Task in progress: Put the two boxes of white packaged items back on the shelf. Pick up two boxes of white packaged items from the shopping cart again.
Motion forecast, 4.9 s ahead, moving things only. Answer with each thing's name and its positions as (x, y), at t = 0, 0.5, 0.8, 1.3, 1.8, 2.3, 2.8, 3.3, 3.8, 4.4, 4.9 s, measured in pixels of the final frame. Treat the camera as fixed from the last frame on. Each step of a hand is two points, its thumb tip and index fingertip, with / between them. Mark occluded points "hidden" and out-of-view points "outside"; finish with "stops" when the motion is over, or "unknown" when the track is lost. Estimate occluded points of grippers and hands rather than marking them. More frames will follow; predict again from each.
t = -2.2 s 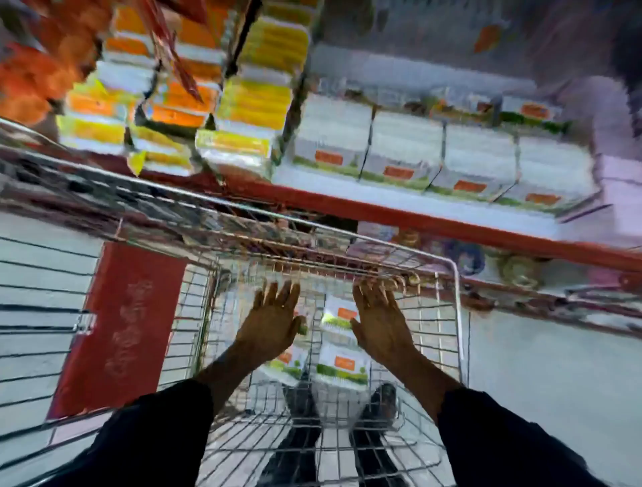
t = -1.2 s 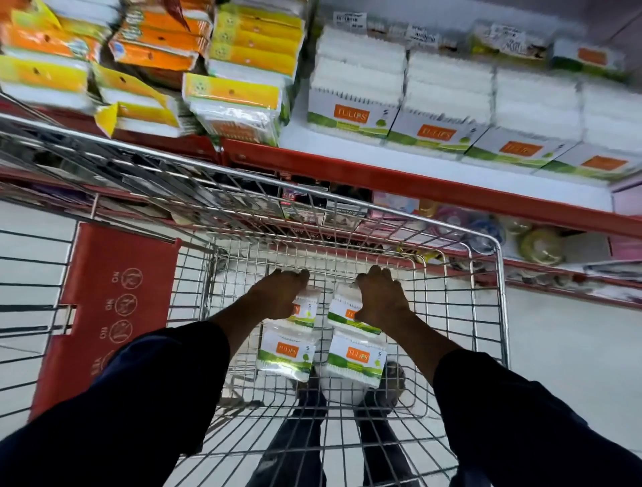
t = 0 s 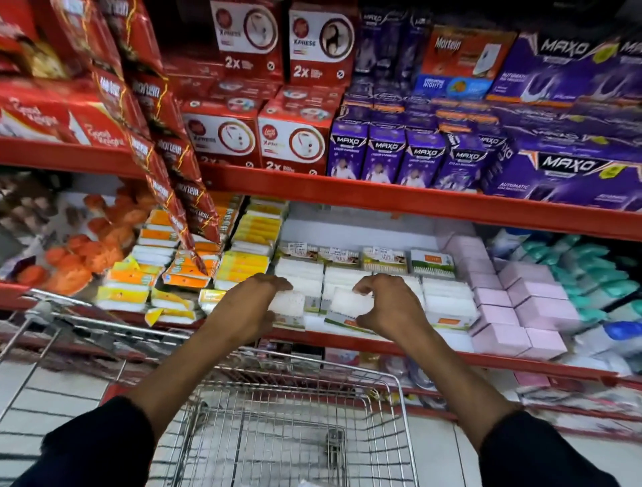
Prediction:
white Tulips cotton swab pack: (287, 307) (307, 303) (306, 309) (308, 311) (308, 312) (308, 311) (308, 312) (291, 311) stops
white Tulips cotton swab pack: (350, 307) (342, 307) (336, 314) (335, 315) (334, 315) (332, 315) (331, 315) (344, 318) stops
left hand: (270, 314)/(289, 280) (282, 307)/(308, 283) (283, 315)/(304, 290) (284, 316)/(305, 298) (283, 318)/(303, 304) (282, 316)/(302, 304) (288, 318)/(301, 303) (290, 416)/(280, 366) outside/(267, 460) outside outside/(254, 486)
right hand: (360, 320)/(356, 288) (357, 320)/(346, 290) (353, 321)/(341, 295) (357, 321)/(341, 296) (347, 317)/(338, 302) (347, 318)/(336, 305) (347, 320)/(336, 303) (327, 413)/(322, 366) outside/(320, 458) outside/(322, 485) outside/(318, 477)

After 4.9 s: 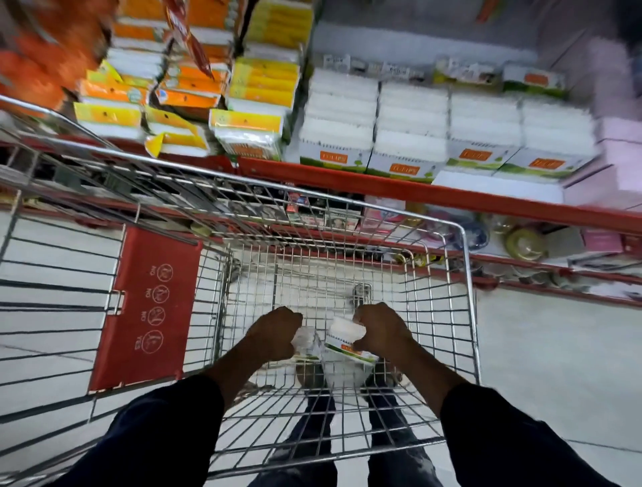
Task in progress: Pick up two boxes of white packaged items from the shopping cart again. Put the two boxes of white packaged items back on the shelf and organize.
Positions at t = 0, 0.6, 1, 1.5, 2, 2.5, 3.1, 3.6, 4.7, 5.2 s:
white Tulips cotton swab pack: (306, 343) (393, 209) (617, 93) outside (581, 145) (543, 155) (525, 161) (510, 165) (485, 172) (473, 173)
white Tulips cotton swab pack: (348, 338) (440, 216) (578, 158) (578, 163) (548, 170) (531, 178) (528, 177) (531, 174) (541, 172) (561, 174)
left hand: (292, 349)/(294, 325) (335, 221)/(349, 178) (471, 140)/(503, 85) (533, 152)/(558, 105) (509, 166)/(523, 132) (495, 169)/(505, 137) (496, 167)/(509, 144) (488, 164)/(508, 149) (497, 166)/(508, 145) (383, 153)/(376, 119)
right hand: (350, 349)/(356, 321) (458, 231)/(460, 182) (630, 162)/(633, 106) (640, 168)/(628, 124) (595, 177)/(588, 137) (573, 186)/(565, 147) (564, 180)/(555, 154) (569, 174)/(553, 159) (561, 175)/(558, 146) (446, 174)/(441, 122)

